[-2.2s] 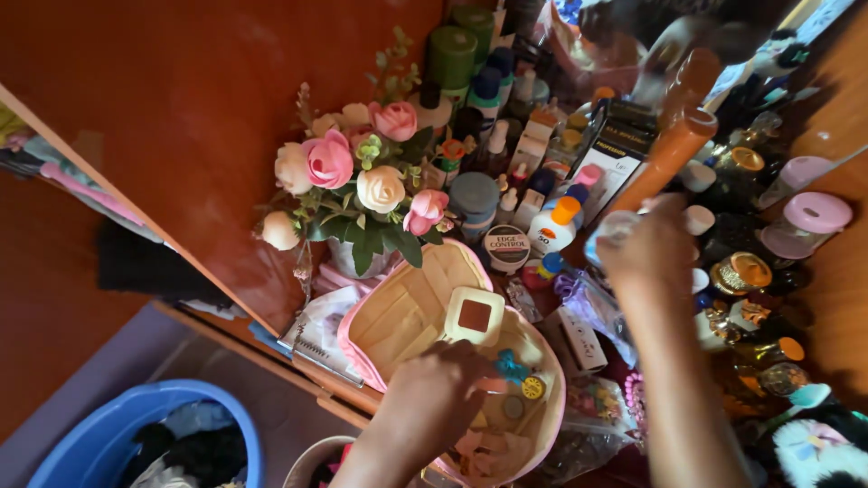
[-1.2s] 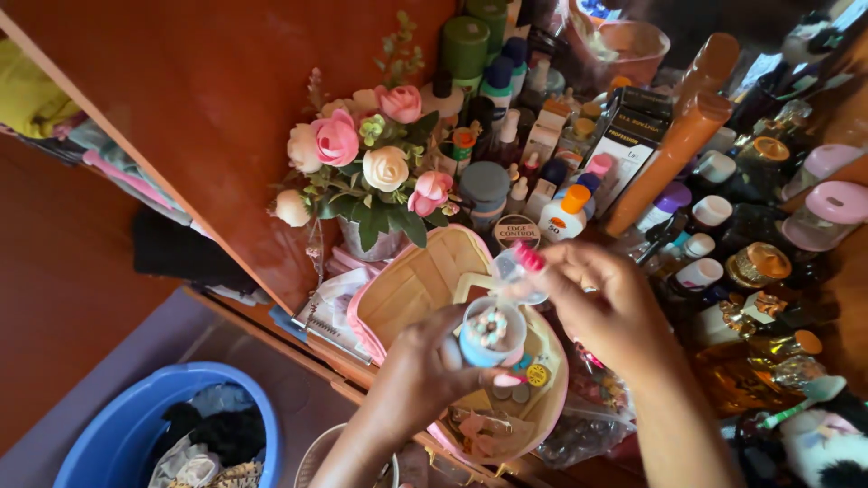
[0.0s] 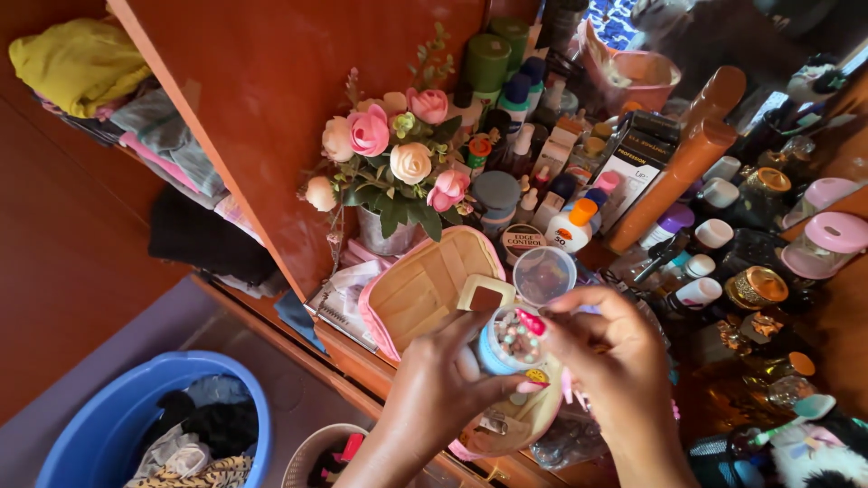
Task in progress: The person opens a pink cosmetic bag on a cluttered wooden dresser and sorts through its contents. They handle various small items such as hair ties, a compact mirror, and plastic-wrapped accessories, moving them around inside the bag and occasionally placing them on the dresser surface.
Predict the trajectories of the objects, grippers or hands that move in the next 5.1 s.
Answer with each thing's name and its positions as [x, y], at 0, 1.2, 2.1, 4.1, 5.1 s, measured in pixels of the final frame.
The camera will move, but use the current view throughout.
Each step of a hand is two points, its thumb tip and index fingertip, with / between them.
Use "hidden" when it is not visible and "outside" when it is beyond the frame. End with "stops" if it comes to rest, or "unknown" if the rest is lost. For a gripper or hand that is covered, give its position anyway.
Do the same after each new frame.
small blue jar with clear lid: [513, 339] [563, 319] [605, 239] [598, 242] [598, 242]
left hand: [528, 393]/[495, 332] [522, 378]/[503, 285] [493, 328]/[509, 316] [486, 349]/[490, 335] [443, 355]/[447, 343]
right hand: [550, 344]/[560, 313] [557, 338]/[562, 311] [608, 246]/[620, 248] [615, 420]/[620, 400] [508, 348]/[497, 349]

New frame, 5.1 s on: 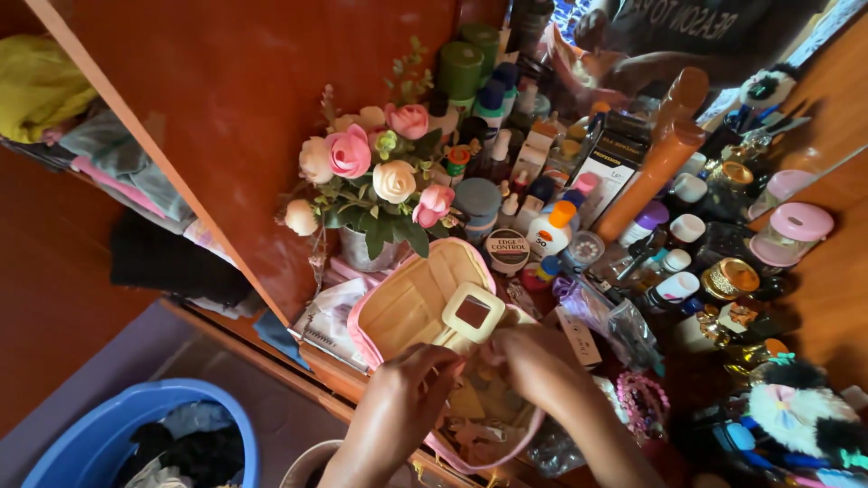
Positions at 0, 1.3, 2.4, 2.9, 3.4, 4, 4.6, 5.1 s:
pink tape roll: hidden [517, 340] [506, 340] [515, 353] [527, 355] [538, 372] outside outside
left hand: [454, 378]/[457, 365] [510, 331]/[521, 322] [490, 323]/[508, 317] [497, 337]/[512, 328] [510, 344]/[522, 326] [519, 362]/[537, 353] [543, 339]/[547, 335] [458, 372]/[462, 363]
right hand: [514, 362]/[503, 364] [591, 363]/[552, 398] [589, 360]/[548, 380] [549, 387]/[539, 387] [541, 381]/[537, 403] [568, 398]/[567, 378] outside outside

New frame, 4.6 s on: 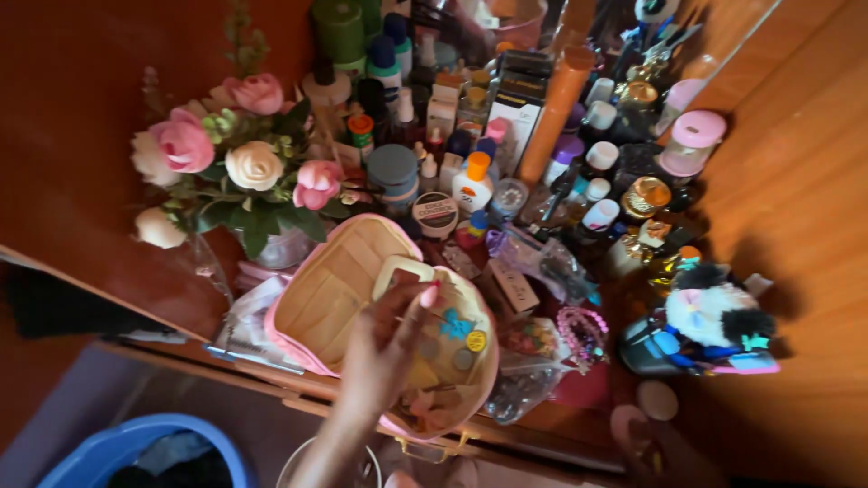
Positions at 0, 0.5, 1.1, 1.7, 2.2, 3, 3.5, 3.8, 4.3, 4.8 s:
pink cosmetic bag: [384, 323] [384, 323] [366, 336] [377, 335] [382, 333] [380, 341] [371, 344] stops
white paper scrap: hidden hidden hidden hidden hidden [399, 388] [397, 361] [368, 360] [309, 378] [339, 343]
yellow paper card: [422, 374] [422, 374] [422, 374] [422, 374] [422, 374] [422, 374] [422, 374] [422, 374] [388, 365] [355, 356]
left hand: [432, 302]/[441, 295] [357, 361]/[360, 350] [328, 395]/[313, 425] [355, 426]/[342, 455] [359, 439]/[352, 458] [353, 436]/[345, 465] [370, 407]/[336, 352] [357, 379]/[350, 359] [311, 384]/[307, 366] [363, 360]/[363, 337]
right hand: [635, 429]/[626, 426] [624, 415]/[618, 411] [440, 350]/[432, 348] [434, 351]/[435, 352] [429, 391]/[408, 387] [414, 377]/[413, 372] [432, 350]/[425, 339] [422, 351]/[413, 332] [446, 380]/[441, 381] [415, 370]/[402, 359]

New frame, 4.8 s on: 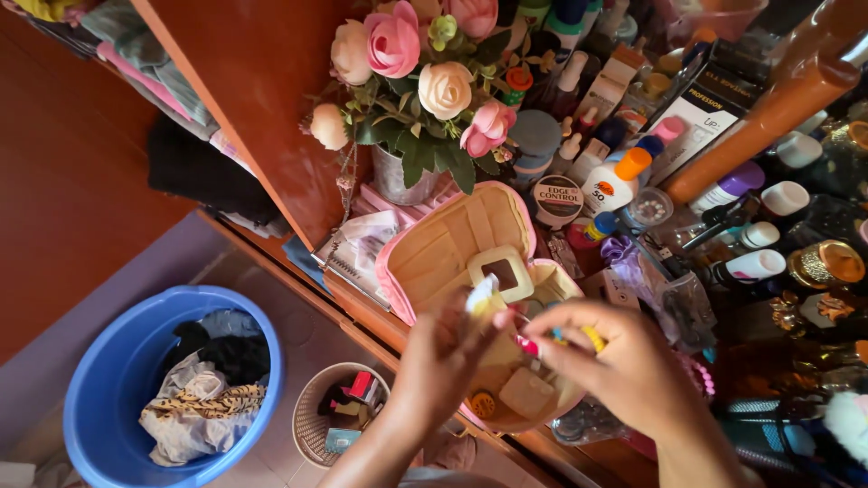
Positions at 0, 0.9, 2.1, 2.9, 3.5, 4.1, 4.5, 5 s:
white paper scrap: [481, 294] [382, 294] hidden hidden hidden hidden hidden hidden
yellow paper card: [487, 312] [384, 346] hidden hidden hidden hidden hidden hidden
blue bow hair clip: [562, 318] [562, 318] [562, 318] [562, 318] [562, 318] [535, 322] [536, 324] [596, 286]
left hand: [505, 321]/[503, 297] [391, 314]/[408, 301] [286, 383]/[292, 373] [529, 341]/[527, 329] [555, 330]/[541, 317] [521, 327]/[514, 313] [515, 333]/[520, 308] [477, 311]/[512, 306]
right hand: [545, 351]/[534, 335] [575, 337]/[573, 329] [598, 346]/[593, 324] [606, 326]/[601, 309] [623, 327]/[618, 307] [648, 331]/[643, 306] [596, 364]/[603, 304] [622, 322]/[616, 293]

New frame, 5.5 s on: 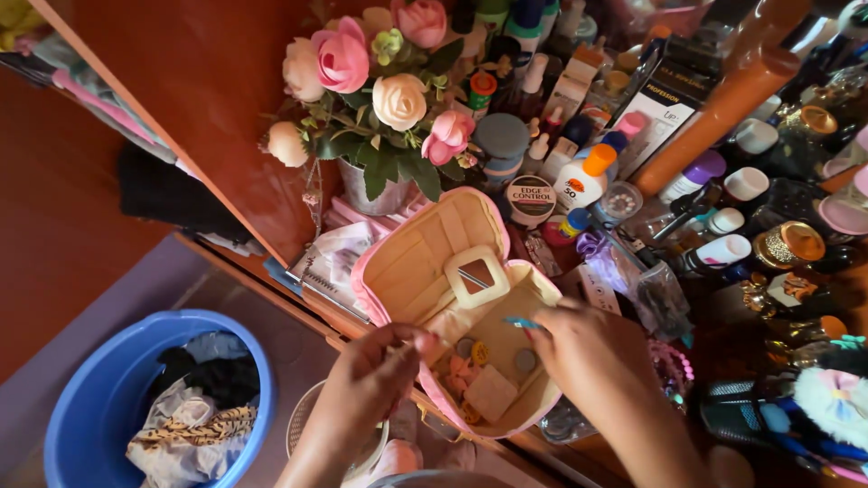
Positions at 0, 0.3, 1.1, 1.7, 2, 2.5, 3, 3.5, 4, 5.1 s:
blue bow hair clip: [521, 323] hidden hidden hidden [701, 331] hidden hidden hidden hidden [679, 326]
left hand: [424, 346]/[436, 350] [437, 383]/[411, 416] [424, 385]/[415, 397] [528, 343]/[534, 324] [525, 326]/[524, 293] [526, 323]/[539, 302] [499, 305]/[508, 291] [487, 313]/[487, 301] [489, 313]/[498, 304] [466, 365]/[472, 364]
right hand: [547, 327]/[542, 325] [504, 348]/[495, 336] [541, 344]/[529, 355] [648, 322]/[644, 292] [695, 345]/[695, 317] [669, 383]/[663, 351] [644, 366]/[655, 338] [668, 307]/[678, 278] [682, 337]/[684, 310] [533, 364]/[510, 356]

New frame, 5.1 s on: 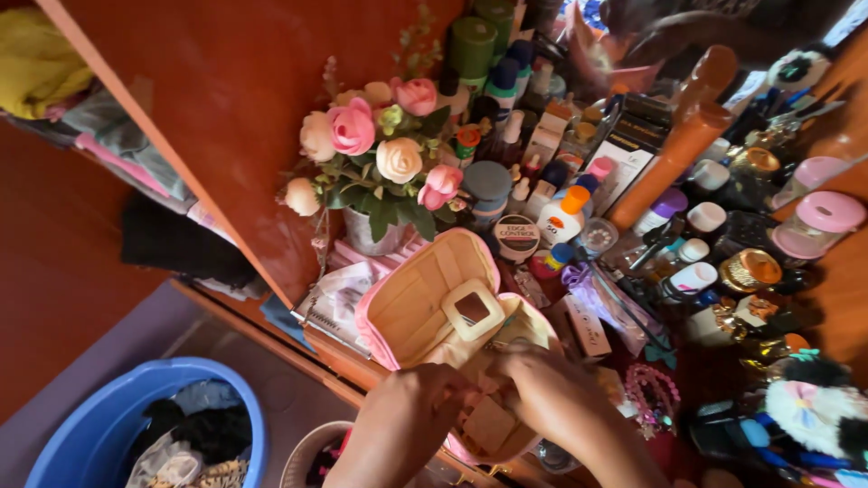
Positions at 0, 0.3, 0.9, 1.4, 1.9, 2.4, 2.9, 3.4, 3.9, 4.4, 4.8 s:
narrow teal hair clip: hidden hidden hidden hidden hidden hidden hidden [487, 355] [427, 367] [451, 382] [478, 363]
left hand: [458, 401]/[464, 400] [440, 390]/[431, 399] [459, 332]/[483, 345] [423, 321]/[453, 336] [432, 336]/[455, 337] [427, 330]/[456, 332] [428, 335]/[451, 329] [460, 326]/[492, 334] [411, 340]/[439, 339] [438, 359]/[460, 346] [474, 342]/[482, 342]
right hand: [522, 396]/[500, 390] [471, 381]/[470, 383] [514, 347]/[502, 322] [497, 335]/[496, 322] [497, 328]/[483, 312] [517, 331]/[503, 323] [504, 320]/[485, 305] [506, 342]/[499, 330] [506, 369]/[487, 358] [513, 356]/[511, 333] [511, 366]/[509, 318]

